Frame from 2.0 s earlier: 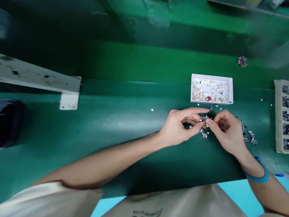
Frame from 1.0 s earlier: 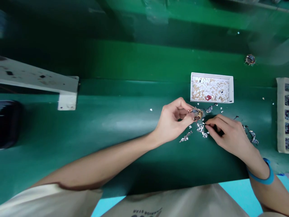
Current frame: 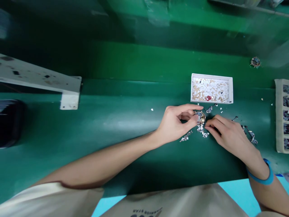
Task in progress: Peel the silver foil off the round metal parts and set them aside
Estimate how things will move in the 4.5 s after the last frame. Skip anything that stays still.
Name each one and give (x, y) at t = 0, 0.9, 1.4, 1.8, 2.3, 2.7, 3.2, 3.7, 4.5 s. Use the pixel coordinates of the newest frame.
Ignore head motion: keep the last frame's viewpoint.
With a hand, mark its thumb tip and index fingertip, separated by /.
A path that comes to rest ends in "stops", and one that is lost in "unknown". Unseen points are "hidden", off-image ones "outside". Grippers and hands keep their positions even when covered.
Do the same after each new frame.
round metal part: (200, 118) (201, 120) (202, 121) (202, 122) (201, 120) (201, 120) (204, 122) (158, 58) (178, 58)
left hand: (199, 117)/(203, 111) (202, 123)/(193, 120) (202, 124)/(194, 122) (202, 126)/(196, 126) (202, 124)/(196, 123) (203, 124)/(198, 124) (203, 125)/(201, 123) (156, 58)/(146, 53) (163, 71)/(162, 69)
right hand: (208, 127)/(208, 127) (206, 122)/(207, 121) (207, 119)/(209, 119) (207, 120)/(207, 120) (207, 120)/(207, 120) (207, 119)/(207, 121) (210, 122)/(209, 121) (226, 122)/(228, 121) (214, 121)/(217, 121)

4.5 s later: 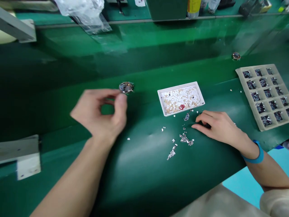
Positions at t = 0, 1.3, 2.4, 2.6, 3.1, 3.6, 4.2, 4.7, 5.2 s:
round metal part: outside outside outside (45, 95) (63, 85) (6, 98) (144, 140) (151, 141) (148, 143)
small dark foil-backed piece: (186, 117) (186, 117) (186, 117) (186, 117) (186, 117) (188, 118) (190, 119) (182, 125) (180, 130)
left hand: (125, 98)/(124, 96) (184, 134)/(185, 133) (68, 88)/(63, 79) (87, 90)/(91, 86) (98, 83)/(73, 76) (73, 77)/(71, 86) (169, 130)/(169, 124) (178, 133)/(178, 127) (174, 132)/(178, 131)

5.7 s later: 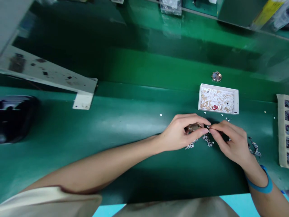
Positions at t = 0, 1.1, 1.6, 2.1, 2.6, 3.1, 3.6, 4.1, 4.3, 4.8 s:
round metal part: (194, 127) (192, 126) (203, 128) (207, 131) (207, 130) (207, 129) (207, 128) (208, 132) (206, 131) (206, 130)
left hand: (208, 132)/(211, 127) (204, 124)/(206, 126) (204, 130)/(212, 124) (204, 134)/(214, 128) (202, 127)/(211, 126) (207, 132)/(211, 123) (207, 132)/(211, 124) (205, 130)/(207, 127) (204, 129)/(207, 127) (202, 125)/(208, 122)
right hand: (212, 131)/(209, 131) (214, 127)/(212, 128) (214, 130)/(214, 131) (209, 132)/(210, 135) (215, 135)/(218, 129) (211, 129)/(209, 129) (210, 128)/(209, 129) (205, 138)/(210, 130) (209, 129)/(211, 131) (209, 131)/(210, 135)

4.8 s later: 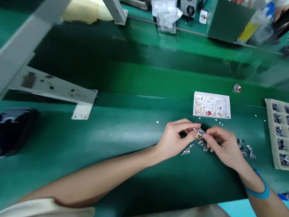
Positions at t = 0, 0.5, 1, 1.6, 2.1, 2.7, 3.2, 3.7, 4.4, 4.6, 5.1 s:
round metal part: (200, 134) (200, 132) (201, 133) (198, 129) (195, 124) (195, 125) (196, 126) (195, 126) (197, 130) stops
left hand: (197, 130)/(203, 127) (198, 131)/(205, 126) (200, 135)/(204, 129) (198, 128)/(196, 126) (195, 124)/(197, 120) (194, 124)/(197, 117) (195, 126)/(198, 118) (195, 125)/(196, 122) (196, 130)/(200, 126) stops
right hand: (204, 135)/(205, 139) (203, 133)/(205, 139) (203, 131)/(208, 135) (203, 133)/(202, 131) (209, 130)/(207, 128) (209, 130)/(204, 127) (208, 129)/(205, 129) (206, 129)/(205, 129) (201, 132)/(202, 134) (203, 128)/(203, 132) (203, 129)/(203, 131)

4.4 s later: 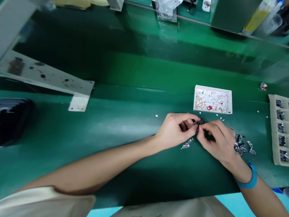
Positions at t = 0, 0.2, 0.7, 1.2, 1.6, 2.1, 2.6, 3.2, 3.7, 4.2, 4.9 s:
right hand: (202, 128)/(203, 130) (203, 124)/(203, 128) (203, 125)/(203, 127) (203, 126)/(204, 128) (204, 125)/(205, 128) (204, 125)/(204, 128) (204, 127)/(205, 130) (204, 126)/(205, 127) stops

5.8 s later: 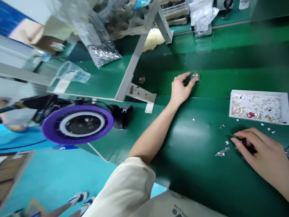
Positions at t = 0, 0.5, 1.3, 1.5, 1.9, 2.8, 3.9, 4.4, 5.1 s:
round metal part: (196, 77) (203, 77) stops
round metal part: (142, 80) (142, 80) (175, 73) (174, 74) (241, 103) (239, 136) (240, 138) (236, 134) (229, 135)
left hand: (194, 79)/(191, 72) (167, 72)/(159, 66) (172, 72)/(168, 75) (172, 75)/(167, 69) (208, 90)/(203, 88) (239, 141)/(241, 132) (242, 149)/(244, 132) (240, 134)/(241, 131) (240, 139)/(243, 138)
right hand: (234, 141)/(236, 138) (241, 145)/(238, 138) (253, 140)/(246, 141) (251, 143)/(248, 145) (248, 146)/(253, 148) (243, 141)/(244, 139) (244, 134)/(246, 135) (282, 154)/(287, 151) (276, 152)/(274, 153)

